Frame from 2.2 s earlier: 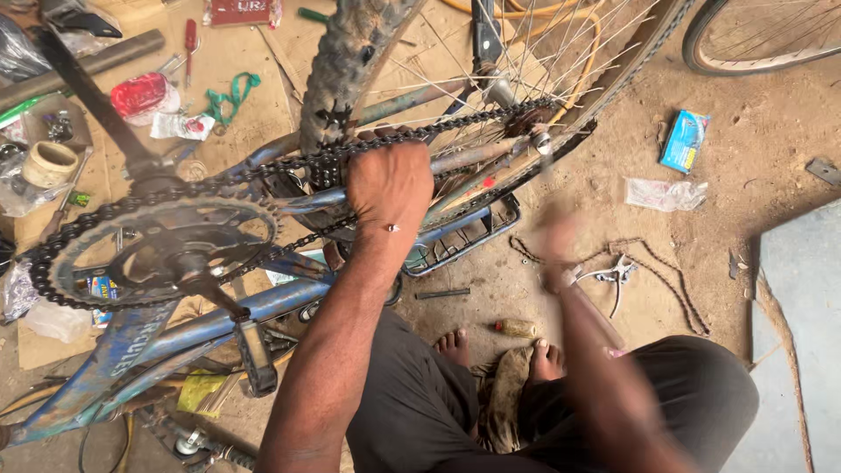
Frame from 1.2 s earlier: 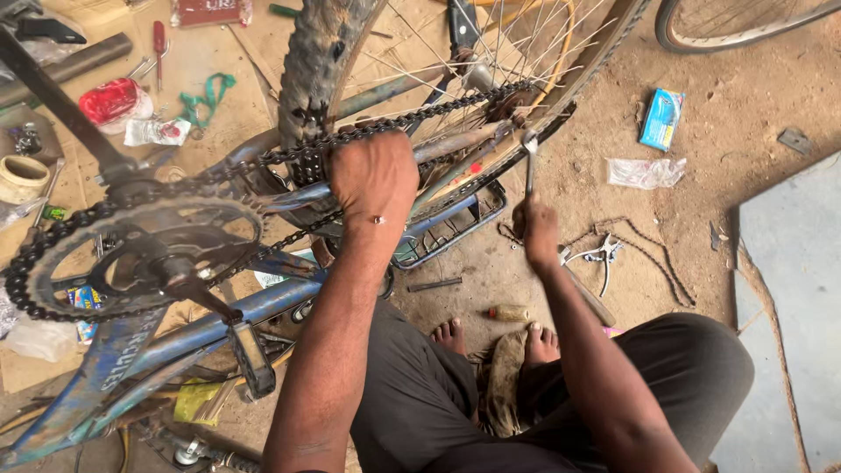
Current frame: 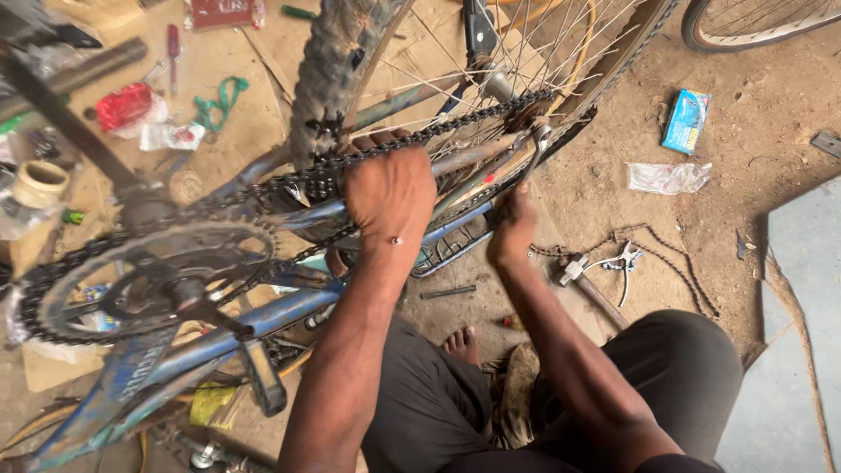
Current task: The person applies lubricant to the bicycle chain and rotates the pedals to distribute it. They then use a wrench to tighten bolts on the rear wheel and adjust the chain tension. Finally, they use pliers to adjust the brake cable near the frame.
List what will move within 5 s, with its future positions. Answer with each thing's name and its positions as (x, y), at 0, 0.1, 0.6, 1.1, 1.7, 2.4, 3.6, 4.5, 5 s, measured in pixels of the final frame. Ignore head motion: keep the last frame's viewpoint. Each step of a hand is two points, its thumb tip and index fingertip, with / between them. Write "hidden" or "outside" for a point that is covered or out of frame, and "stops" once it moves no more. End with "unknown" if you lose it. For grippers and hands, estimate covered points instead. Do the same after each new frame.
blue Hercules bicycle: (300, 221) (299, 215) (300, 226) (296, 211) (309, 209) (293, 232) (293, 241) (296, 229) (304, 204)
silver wrench: (532, 164) (528, 161) (548, 161) (551, 153) (544, 177) (554, 168) (590, 164) (586, 162) (582, 165)
left hand: (409, 160)/(404, 172) (410, 162)/(409, 178) (358, 297)/(353, 291) (362, 277)/(353, 291) (337, 318)/(336, 286) outside outside outside (209, 389)/(198, 368)
right hand: (530, 180)/(509, 201) (522, 184)/(498, 203) (548, 179)/(511, 194) (557, 174)/(522, 193) (553, 195)/(533, 214) (563, 190)/(542, 212) (599, 184)/(573, 207) (594, 183)/(569, 205) (586, 185)/(566, 205)

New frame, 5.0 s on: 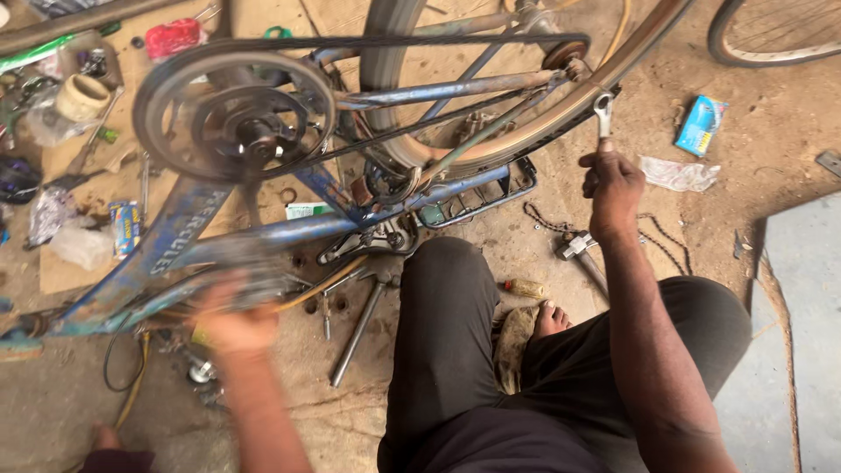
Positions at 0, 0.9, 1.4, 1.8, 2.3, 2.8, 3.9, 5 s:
silver wrench: (605, 124) (615, 116) (614, 117) (601, 117) (580, 113) (599, 107) (609, 107) (607, 115)
left hand: (234, 276)/(226, 257) (135, 181)/(139, 120) (69, 293)/(66, 246) (313, 241)/(311, 223) (386, 195)/(385, 181) (401, 173)/(384, 154) (322, 232)/(313, 217) (2, 202)/(43, 173)
right hand: (606, 142)/(584, 163) (617, 137)/(590, 160) (616, 137)/(589, 160) (603, 141)/(582, 159) (585, 134)/(563, 157) (598, 132)/(574, 151) (611, 130)/(585, 153) (610, 134)/(583, 157)

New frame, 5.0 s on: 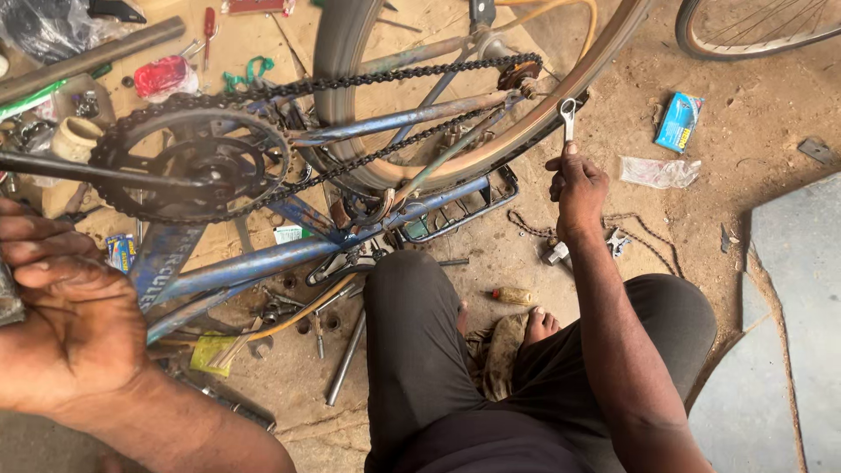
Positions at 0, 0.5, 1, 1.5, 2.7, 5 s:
blue Hercules bicycle: (309, 158) (306, 157) (305, 157) (303, 159) (317, 155) (345, 154)
silver wrench: (569, 126) (567, 126) (568, 125) (568, 126) (476, 189) hidden
left hand: outside/(13, 238) outside/(12, 236) outside/(15, 240) outside/(15, 249) (297, 278)/(289, 263) (399, 21)/outside
right hand: (572, 145)/(551, 168) (570, 144)/(549, 166) (572, 143)/(550, 167) (572, 144)/(551, 167) (487, 198)/(497, 213) outside

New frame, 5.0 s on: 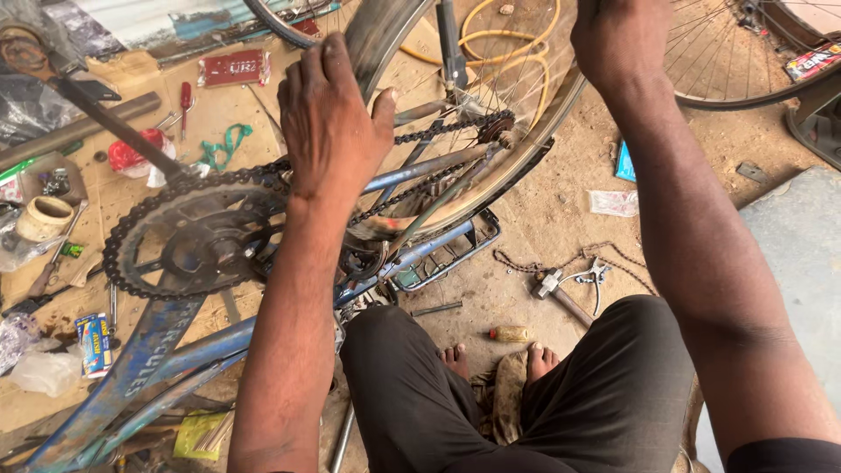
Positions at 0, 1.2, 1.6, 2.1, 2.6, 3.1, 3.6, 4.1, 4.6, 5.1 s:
blue Hercules bicycle: (342, 217) (305, 225) (304, 230) (309, 231) (305, 227) (304, 237) (311, 253) (302, 249) (296, 235) (305, 261)
silver wrench: hidden (507, 172) (506, 176) (502, 175) (540, 158) (548, 130) (561, 126) (547, 142) (554, 122) (556, 129)
left hand: (388, 98)/(331, 35) (409, 178)/(401, 160) (405, 171)/(403, 190) (411, 170)/(401, 194) (446, 182)/(428, 159) (512, 165)/(478, 160) (508, 170)/(477, 176) (506, 162)/(475, 167) (507, 157)/(475, 159) (505, 169)/(470, 181)
right hand: outside (516, 167)/(486, 187) (502, 191)/(487, 208) (495, 191)/(480, 209) (555, 160)/(569, 176) (553, 136)/(568, 108) (582, 122)/(618, 99) (562, 138)/(584, 117) (584, 124)/(605, 101) (571, 115)/(597, 85)

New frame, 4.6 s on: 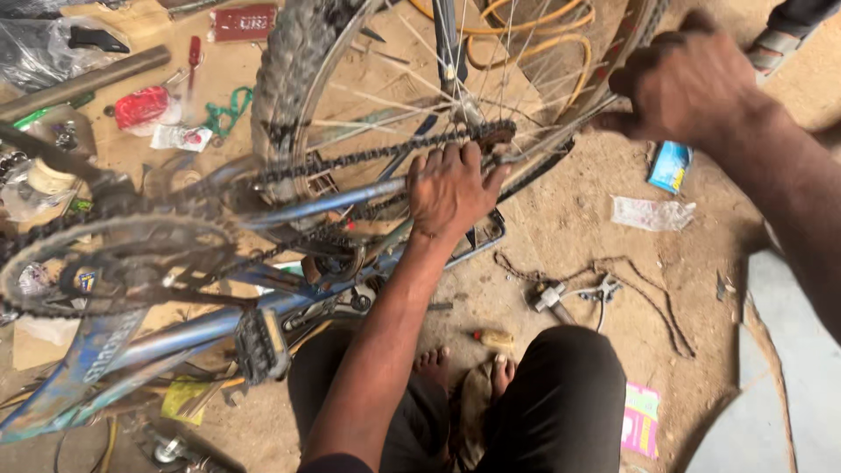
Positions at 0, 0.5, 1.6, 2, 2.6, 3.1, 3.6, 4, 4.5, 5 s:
blue Hercules bicycle: (276, 223) (287, 244) (288, 211) (254, 254) (243, 275) (252, 308) (252, 308) (252, 308) (252, 308) (264, 319)
silver wrench: (568, 129) (565, 120) (613, 107) (507, 263) (479, 318) stops
left hand: (506, 166)/(469, 164) (502, 179)/(461, 189) (515, 174)/(483, 152) (335, 281)/(319, 277) (348, 288)/(335, 292) (224, 320)/(218, 322) (125, 366)/(128, 366) (189, 363)/(184, 366) (407, 368)/(416, 353) (374, 266)/(359, 250)
right hand: (604, 136)/(636, 108) (587, 125)/(626, 90) (533, 121)/(552, 112) (502, 242)/(520, 248) (491, 348)/(507, 357) (491, 339)/(505, 341) (481, 333)/(495, 327) (481, 323)/(493, 311) (525, 272)/(533, 250) (402, 358)/(409, 329)

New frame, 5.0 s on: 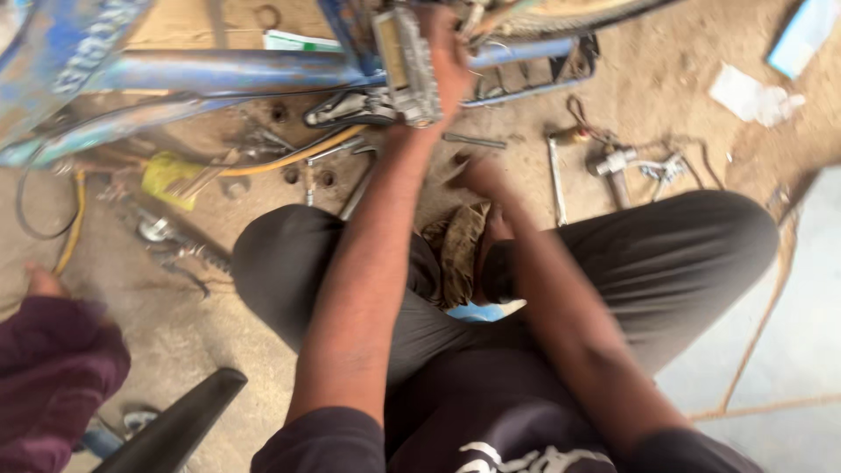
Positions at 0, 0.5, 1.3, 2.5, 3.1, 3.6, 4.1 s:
blue Hercules bicycle: (335, 59) (326, 22) (342, 6) (413, 31) outside outside outside
silver pliers: (661, 172) (661, 172) (661, 172) (661, 172) (660, 175) (715, 174) outside
left hand: (466, 46)/(458, 10) (392, 16)/(414, 18) (423, 30)/(420, 19) (433, 81)/(413, 36) (402, 63)/(375, 15) (410, 72)/(395, 9) (423, 66)/(404, 24)
right hand: (439, 185)/(449, 156) (463, 86)/(461, 81) (448, 60)/(442, 67) (776, 171)/(767, 162) (642, 180)/(663, 191) (700, 179)/(694, 181) outside

